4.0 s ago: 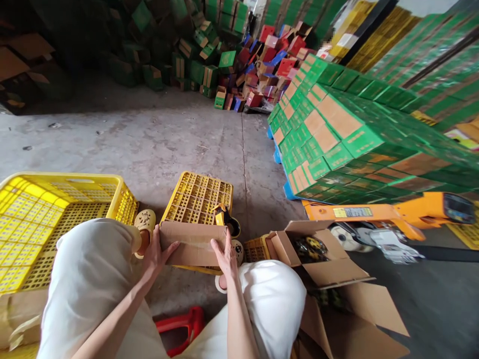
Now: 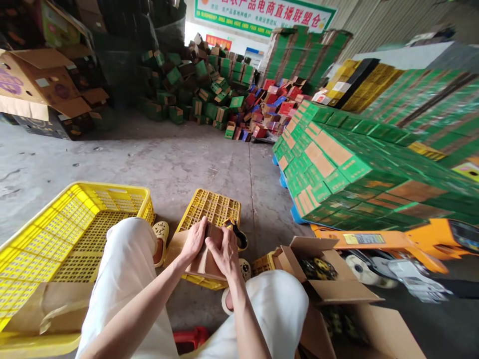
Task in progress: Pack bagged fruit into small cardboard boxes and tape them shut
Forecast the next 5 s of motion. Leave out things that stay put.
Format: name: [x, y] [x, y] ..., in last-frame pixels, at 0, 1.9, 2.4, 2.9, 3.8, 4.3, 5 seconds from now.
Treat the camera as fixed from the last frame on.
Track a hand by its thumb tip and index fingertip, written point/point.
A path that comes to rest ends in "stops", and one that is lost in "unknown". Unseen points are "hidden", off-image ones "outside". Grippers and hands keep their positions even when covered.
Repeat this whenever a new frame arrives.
taped small cardboard box: [198, 251] [204, 253] [207, 248] [220, 248] [220, 240] stops
left hand: [208, 217]/[211, 228] [182, 230]/[184, 231] [187, 229]/[186, 222] [211, 234]/[216, 228] [209, 240]/[205, 217] [213, 216]/[214, 219] [217, 228]/[213, 212]
right hand: [208, 236]/[218, 227] [235, 245]/[232, 245] [234, 249]/[231, 247] unknown

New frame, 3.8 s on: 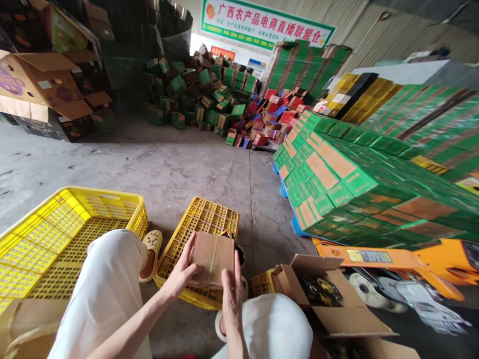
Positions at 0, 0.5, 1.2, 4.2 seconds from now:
taped small cardboard box: [212, 260] [208, 260] [210, 261] [139, 166]
left hand: [199, 260]/[196, 233] [205, 232]/[206, 235] [208, 247]/[205, 228] [59, 212]/[98, 200]
right hand: [227, 270]/[234, 252] [220, 244]/[220, 232] [218, 244]/[219, 232] [243, 248]/[228, 244]

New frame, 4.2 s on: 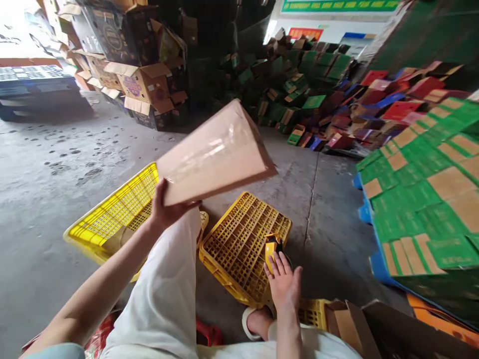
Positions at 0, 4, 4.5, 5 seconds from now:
taped small cardboard box: [215, 155] [159, 223] stops
open small cardboard box of fruit: [389, 334] [292, 273] [248, 270] [246, 265]
left hand: [165, 178]/[183, 177] [230, 206]/[236, 211] [224, 251]/[232, 223] [225, 237]/[225, 213]
right hand: [301, 263]/[280, 252] [326, 290]/[317, 296] [276, 263]/[283, 275] [273, 273]/[274, 261]

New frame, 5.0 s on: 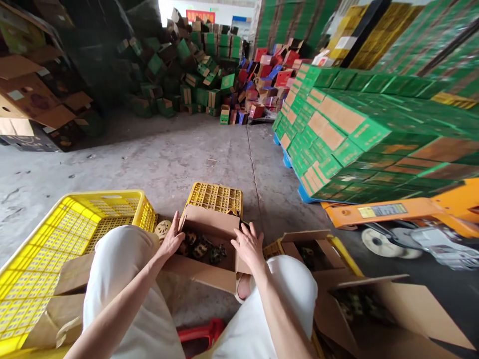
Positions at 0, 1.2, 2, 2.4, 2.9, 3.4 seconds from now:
bagged green fruit: hidden hidden hidden [216, 244] [197, 235] [190, 232]
left hand: [183, 234]/[177, 211] [176, 231]/[181, 228] [188, 240]/[191, 240] [203, 240]/[206, 230] [196, 226]/[199, 226] [186, 220]/[191, 232]
right hand: [235, 241]/[233, 231] [223, 261]/[234, 234] [225, 248]/[214, 245] [226, 242]/[225, 236] [217, 232]/[214, 233] [209, 238]/[205, 239]

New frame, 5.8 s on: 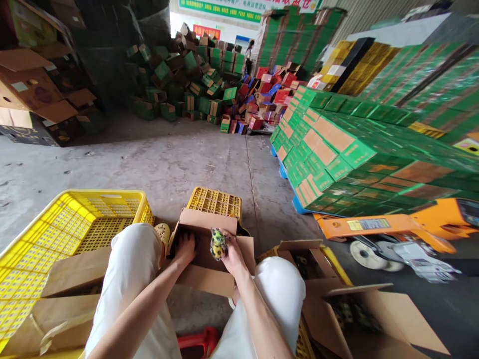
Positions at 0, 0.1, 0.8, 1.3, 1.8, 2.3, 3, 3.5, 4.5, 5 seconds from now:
bagged green fruit: [218, 237] [219, 238] [226, 238] [233, 238] [242, 263] [227, 259] hidden hidden hidden hidden
bagged spotted yellow-green fruit: [217, 251] [219, 251] [226, 250] [231, 250] [241, 276] [230, 271] [225, 266] [222, 263] stops
bagged spotted yellow fruit: hidden hidden hidden [203, 233] [209, 238] [214, 242] [210, 237] [214, 241] [218, 243] [221, 244]
left hand: [200, 247]/[195, 237] [200, 248]/[196, 239] [199, 252]/[200, 237] [201, 229]/[201, 226] [205, 230]/[207, 225] [211, 236]/[212, 237] [203, 234]/[202, 233] [208, 240]/[208, 237] [208, 246]/[206, 229] unknown
right hand: [215, 246]/[217, 236] [220, 238]/[218, 232] [227, 236]/[225, 226] [234, 229]/[231, 231] [236, 245]/[234, 236] [224, 242]/[224, 242] [222, 249]/[221, 247] [223, 240]/[220, 234] [228, 240]/[225, 237] [232, 240]/[231, 237]

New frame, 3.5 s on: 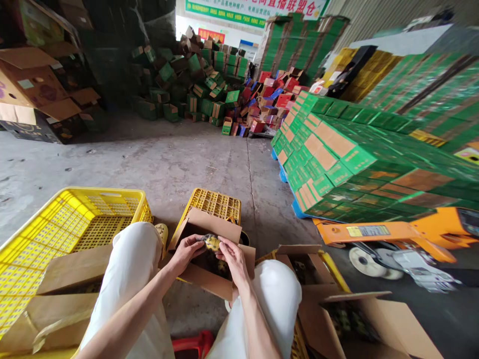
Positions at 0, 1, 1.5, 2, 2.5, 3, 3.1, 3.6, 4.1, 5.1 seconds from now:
bagged spotted yellow fruit: [212, 242] [216, 245] [218, 246] [222, 259] [226, 275] [225, 274] [225, 273] [227, 270] stops
bagged spotted yellow fruit: hidden hidden hidden [196, 241] [209, 243] [211, 241] [212, 240] [212, 243] [212, 246] [212, 251]
right hand: [220, 242]/[218, 236] [226, 242]/[223, 239] [230, 242]/[228, 239] unknown

